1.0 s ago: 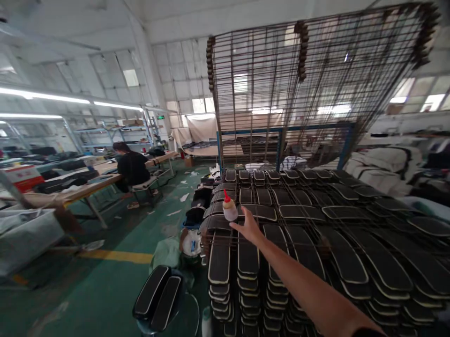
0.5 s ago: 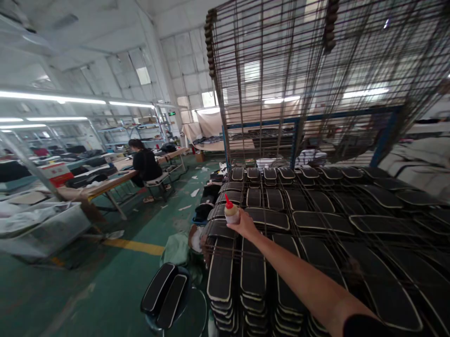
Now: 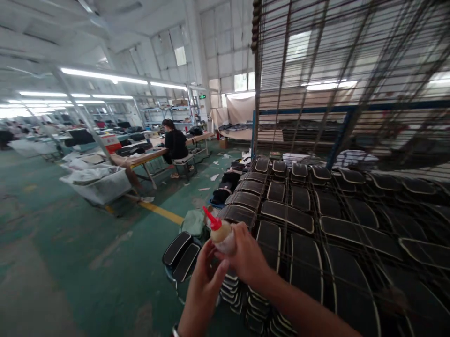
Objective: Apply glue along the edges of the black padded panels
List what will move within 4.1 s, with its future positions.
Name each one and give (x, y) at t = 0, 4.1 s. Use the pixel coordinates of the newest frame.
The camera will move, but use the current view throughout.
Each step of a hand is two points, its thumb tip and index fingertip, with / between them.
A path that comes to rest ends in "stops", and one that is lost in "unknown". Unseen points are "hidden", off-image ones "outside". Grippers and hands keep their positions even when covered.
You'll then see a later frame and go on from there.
glue bottle with red nozzle: (223, 236) (137, 149)
left hand: (223, 260)/(215, 242) (126, 152)/(127, 153)
right hand: (222, 252)/(227, 234) (135, 148)/(136, 151)

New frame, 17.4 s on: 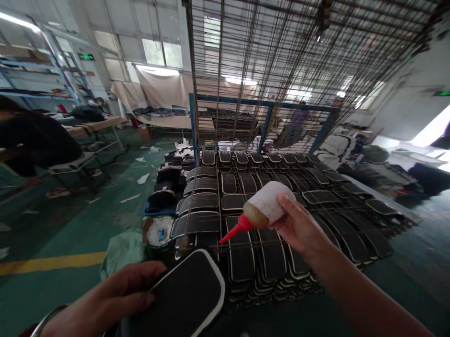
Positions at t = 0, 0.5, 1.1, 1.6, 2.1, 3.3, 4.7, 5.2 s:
glue bottle with red nozzle: (265, 207) (252, 205) (248, 205) (249, 206) (249, 209) (252, 217) (236, 237) (231, 247)
black padded panel with white edging: hidden (182, 297) (181, 289) (181, 286) (180, 284) (176, 267) (168, 272) (157, 263)
right hand: (281, 195)/(271, 193) (264, 196)/(257, 197) (256, 197)/(251, 196) (257, 198)/(253, 195) (257, 203)/(252, 198) (263, 207)/(256, 211) (246, 234)/(245, 215) (240, 250)/(241, 221)

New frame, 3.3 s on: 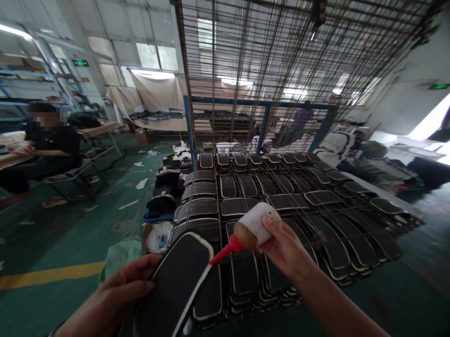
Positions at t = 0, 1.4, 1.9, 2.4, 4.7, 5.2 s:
glue bottle with red nozzle: (253, 228) (236, 253) (231, 265) (235, 246) (190, 280) (180, 305)
black padded panel with white edging: (171, 290) (162, 296) (150, 285) (151, 267) (175, 247) (141, 296)
left hand: (160, 281)/(166, 259) (162, 259)/(163, 246) (142, 257)/(142, 246) (123, 272)/(112, 273) (175, 279)/(173, 259) (126, 277)/(136, 255)
right hand: (264, 218)/(258, 221) (247, 251)/(245, 227) (242, 269)/(242, 232) (246, 247)/(249, 226) (212, 265)/(198, 257) (199, 279)/(179, 286)

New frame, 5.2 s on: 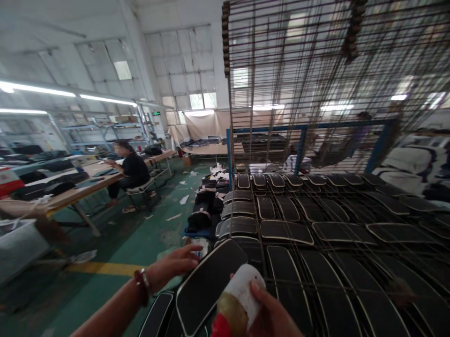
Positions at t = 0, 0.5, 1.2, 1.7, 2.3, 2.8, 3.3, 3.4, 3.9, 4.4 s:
glue bottle with red nozzle: (238, 301) (257, 277) (280, 248) (285, 247) (280, 258) (275, 272) (276, 289) (276, 291) (262, 280) (259, 256)
black padded panel with white edging: (209, 284) (202, 283) (210, 298) (215, 285) (213, 291) (209, 300) (205, 293) (204, 291) (210, 282) (225, 300)
left hand: (195, 267)/(200, 252) (195, 294)/(213, 276) (193, 308)/(217, 285) (203, 293)/(221, 278) (208, 286)/(220, 268) (213, 278)/(218, 264) (208, 269)/(212, 256) (206, 267)/(210, 256) (206, 268)/(206, 260) (221, 279)/(225, 266)

